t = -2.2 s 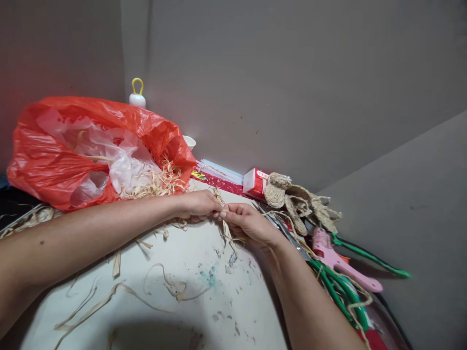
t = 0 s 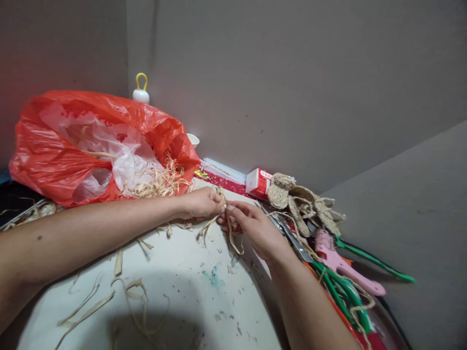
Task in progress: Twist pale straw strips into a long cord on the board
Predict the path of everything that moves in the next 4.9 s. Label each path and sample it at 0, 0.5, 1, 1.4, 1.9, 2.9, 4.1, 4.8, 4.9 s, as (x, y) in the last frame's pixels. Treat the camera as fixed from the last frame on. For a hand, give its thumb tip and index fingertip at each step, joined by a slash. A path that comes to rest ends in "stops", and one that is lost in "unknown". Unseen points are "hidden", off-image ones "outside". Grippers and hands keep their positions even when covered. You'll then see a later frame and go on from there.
left hand: (229, 211)/(223, 218) (220, 215)/(222, 223) (222, 213)/(219, 220) (220, 218)/(223, 222) (218, 196)/(220, 195) (224, 215)/(219, 218) (223, 212)/(222, 213) (227, 212)/(226, 221) (227, 212)/(226, 220)
right hand: (225, 206)/(224, 209) (223, 209)/(228, 223) (223, 210)/(226, 220) (221, 208)/(234, 218) (225, 209)/(227, 214) (221, 219)/(224, 226) (213, 239)/(223, 262) (222, 206)/(229, 221) (223, 206)/(230, 222)

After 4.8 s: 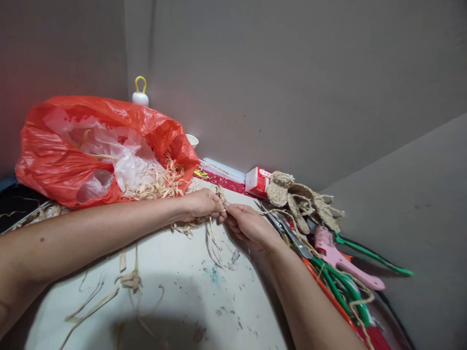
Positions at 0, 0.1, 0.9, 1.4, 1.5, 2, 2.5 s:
left hand: (226, 210)/(226, 218) (226, 210)/(226, 218) (222, 211)/(219, 216) (228, 214)/(219, 222) (225, 198)/(220, 208) (224, 209)/(224, 218) (218, 209)/(217, 212)

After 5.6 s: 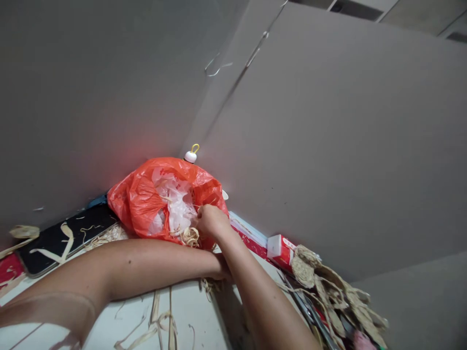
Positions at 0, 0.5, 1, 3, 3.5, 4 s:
curled pale straw strip: (194, 231) (208, 209) (245, 196) (267, 281) hidden hidden
right hand: (194, 219)/(195, 221) (214, 193)/(214, 194) (247, 183)/(251, 183) (268, 236)/(266, 241) unknown

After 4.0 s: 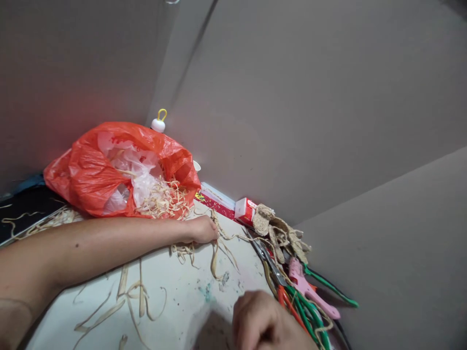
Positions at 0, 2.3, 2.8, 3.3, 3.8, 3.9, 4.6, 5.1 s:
thin pale straw strip: hidden (175, 175) (207, 152) (221, 191) (244, 210) (247, 229) (230, 246) (227, 240)
right hand: outside (177, 177)/(180, 183) (206, 165)/(209, 162) (221, 200)/(222, 202) (253, 218)/(250, 220) (250, 234)/(248, 236) (231, 249)/(229, 254) (229, 246)/(229, 250)

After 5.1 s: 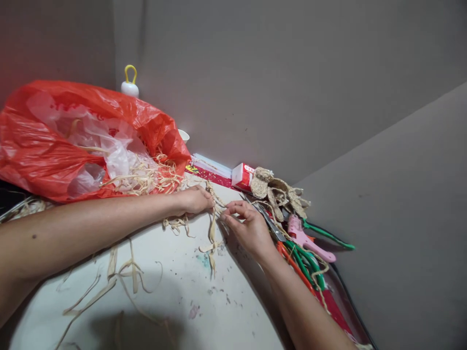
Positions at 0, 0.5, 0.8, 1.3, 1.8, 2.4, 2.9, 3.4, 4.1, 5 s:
right hand: (224, 215)/(224, 219) (221, 210)/(221, 215) (222, 208)/(223, 213) (216, 212)/(211, 210) (216, 209)/(213, 214) (217, 206)/(217, 218) (214, 206)/(214, 214) (211, 208)/(204, 214) (209, 210)/(206, 213) (218, 200)/(224, 209)

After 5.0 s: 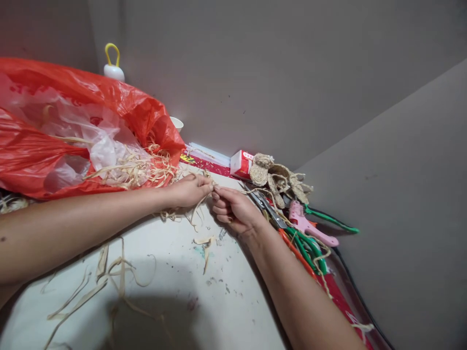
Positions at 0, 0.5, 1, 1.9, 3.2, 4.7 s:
left hand: (213, 190)/(210, 198) (210, 193)/(208, 201) (214, 201)/(212, 209) (214, 189)/(212, 195) (213, 197)/(208, 203) (223, 198)/(213, 204)
right hand: (214, 190)/(220, 199) (214, 193)/(216, 198) (213, 195)/(225, 203) (215, 194)/(218, 200) (218, 202)/(219, 213) (211, 192)/(219, 205)

